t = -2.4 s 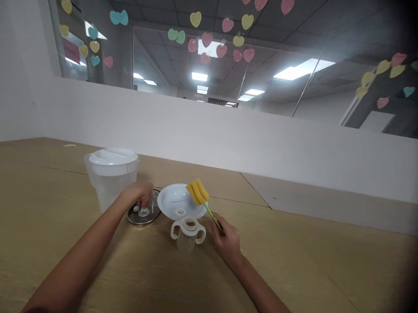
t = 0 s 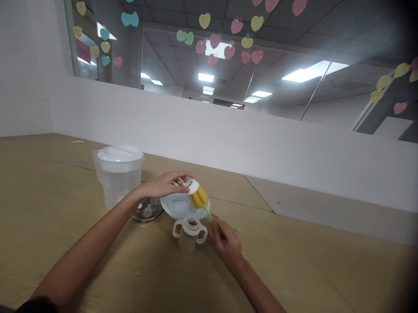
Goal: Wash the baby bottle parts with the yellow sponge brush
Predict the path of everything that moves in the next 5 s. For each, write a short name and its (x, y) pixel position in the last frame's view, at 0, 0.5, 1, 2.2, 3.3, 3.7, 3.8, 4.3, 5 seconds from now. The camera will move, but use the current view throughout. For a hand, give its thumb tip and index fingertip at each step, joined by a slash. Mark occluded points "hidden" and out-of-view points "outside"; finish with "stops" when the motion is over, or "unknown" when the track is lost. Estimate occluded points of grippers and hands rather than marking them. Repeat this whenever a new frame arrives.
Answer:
yellow sponge brush with green handle: (206, 210) (209, 205) (210, 205) (218, 207) (205, 212) (199, 213) (201, 213) (203, 204) (208, 202)
clear baby bottle with white handles: (189, 234) (189, 234) (189, 234) (188, 189) (189, 198) (189, 199) (191, 199) (185, 192) (181, 185)
white bottle collar ring: (192, 186) (147, 207) (150, 210) stops
left hand: (190, 187)/(194, 178) (150, 206)/(150, 203) (164, 203)/(164, 200) (190, 202)/(198, 181) (188, 202)/(203, 193) (187, 203)/(201, 193) (187, 204)/(203, 195) (184, 196)/(196, 185) (178, 189)/(189, 178)
right hand: (214, 226)/(210, 216) (216, 223)/(213, 214) (217, 223)/(214, 214) (224, 226)/(223, 217) (213, 225)/(214, 225) (209, 236)/(204, 229) (210, 233)/(208, 226) (222, 217)/(222, 233) (233, 208)/(230, 226)

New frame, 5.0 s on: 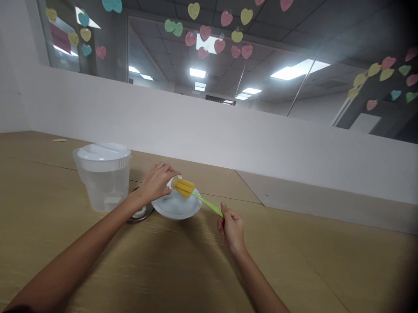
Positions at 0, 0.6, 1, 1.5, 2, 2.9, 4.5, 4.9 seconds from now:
yellow sponge brush with green handle: (199, 197) (217, 188) (217, 187) (214, 189) (212, 190) (211, 189) (200, 210) (200, 210)
clear baby bottle with white handles: (171, 182) (168, 171) (175, 174) (171, 172) (184, 230) (180, 233) stops
clear bottle nipple with straw: (129, 205) (129, 205) (129, 205) (129, 205) (129, 205) (129, 205) (129, 211) (144, 197)
left hand: (169, 186)/(180, 175) (174, 182)/(180, 181) (179, 188)/(185, 188) (169, 177)/(178, 163) (188, 237)/(199, 211) (179, 244)/(191, 221) (146, 200)/(144, 197) (136, 189)/(140, 187)
right hand: (223, 202)/(221, 220) (237, 202)/(229, 210) (237, 203)/(229, 210) (236, 201)/(228, 209) (234, 201)/(227, 210) (233, 201)/(228, 213) (206, 222)/(208, 231) (208, 215)/(206, 222)

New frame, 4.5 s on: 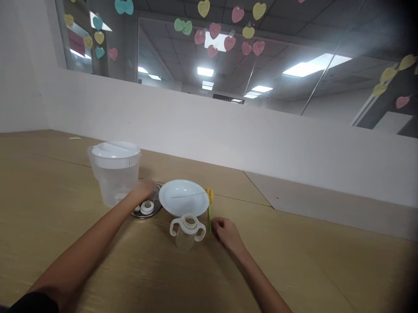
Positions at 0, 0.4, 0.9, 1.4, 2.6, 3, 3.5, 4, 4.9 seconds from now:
clear bottle nipple with straw: (138, 208) (152, 195) (173, 174) (172, 179) (177, 178) (175, 178) (177, 179) (188, 181) (194, 187)
thin wire straw brush: (189, 196) (189, 196) (187, 194) (182, 188) (182, 186) (183, 186) (184, 186) (194, 185) (213, 179)
left hand: (154, 198)/(153, 195) (145, 187)/(149, 185) (168, 173)/(169, 173) (166, 177)/(169, 179) (175, 178)/(173, 184) (173, 177)/(172, 183) (176, 178)/(175, 184) (187, 178)/(185, 186) (192, 187)/(191, 194)
right hand: (214, 223)/(215, 232) (216, 216)/(214, 223) (207, 190)/(208, 190) (190, 183)/(187, 187) (199, 195)/(193, 203) (201, 196)/(194, 203) (197, 194)/(191, 202) (208, 185)/(197, 196) (207, 180)/(197, 193)

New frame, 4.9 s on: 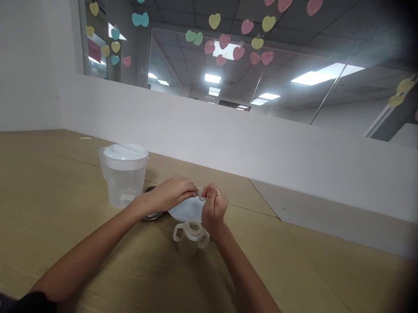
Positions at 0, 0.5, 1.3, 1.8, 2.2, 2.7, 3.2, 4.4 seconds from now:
white bottle collar ring: (151, 215) (151, 215) hidden hidden hidden hidden hidden (150, 205)
clear bottle nipple with straw: (201, 193) (210, 184) (193, 199) (191, 206) (199, 202) (215, 194) (214, 202) (194, 226)
thin wire straw brush: (218, 187) (233, 184) (220, 182) (202, 200) (185, 204) stops
left hand: (197, 193)/(196, 199) (202, 187)/(204, 191) (189, 196)/(188, 197) (188, 203)/(189, 205) (197, 197)/(197, 198) (207, 197)/(206, 206) (210, 208)/(209, 214) (154, 200)/(157, 199)
right hand: (213, 187)/(202, 199) (287, 169)/(264, 189) (234, 174)/(230, 181) (214, 195)/(212, 197) (209, 188)/(207, 187) (205, 194)/(203, 191) (206, 203)/(205, 203) (187, 213)/(196, 209)

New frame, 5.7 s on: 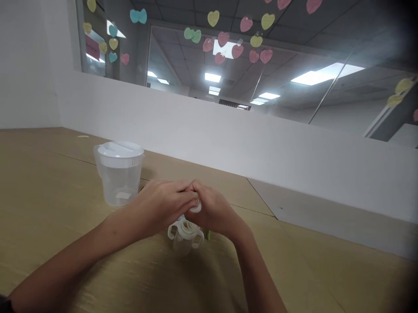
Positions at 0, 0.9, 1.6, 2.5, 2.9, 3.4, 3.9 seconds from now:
white bottle collar ring: (195, 205) (189, 225) (191, 228) (186, 227) stops
clear bottle cap: (153, 192) (153, 192) (153, 192) (153, 192) (154, 191) (154, 190) (193, 205)
left hand: (192, 200)/(190, 202) (181, 188)/(185, 189) (179, 241)/(195, 220) (178, 239)/(188, 224) (172, 213)/(186, 196) (155, 186)/(155, 185) (191, 205)/(200, 202)
right hand: (189, 208)/(191, 200) (195, 232)/(186, 221) (183, 217)/(196, 218) (186, 223)/(187, 212) (180, 217)/(189, 204) (195, 200)/(199, 194) (192, 218)/(191, 184)

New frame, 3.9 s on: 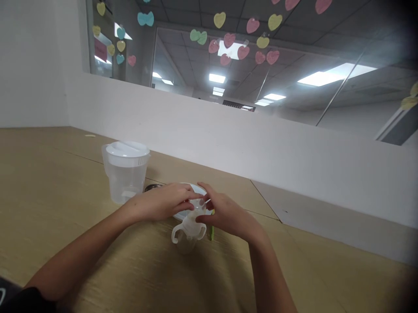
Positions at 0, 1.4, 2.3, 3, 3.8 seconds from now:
clear bottle cap: (199, 206) (197, 216) stops
white bowl: (188, 202) (189, 202) (188, 202) (187, 201) (199, 177)
left hand: (197, 206)/(205, 203) (172, 192)/(167, 192) (169, 196)/(169, 198) (168, 195)/(167, 198) (178, 174)/(175, 166)
right hand: (197, 219)/(196, 185) (210, 200)/(212, 200) (207, 200)/(210, 202) (207, 197)/(208, 200) (221, 182)/(224, 179)

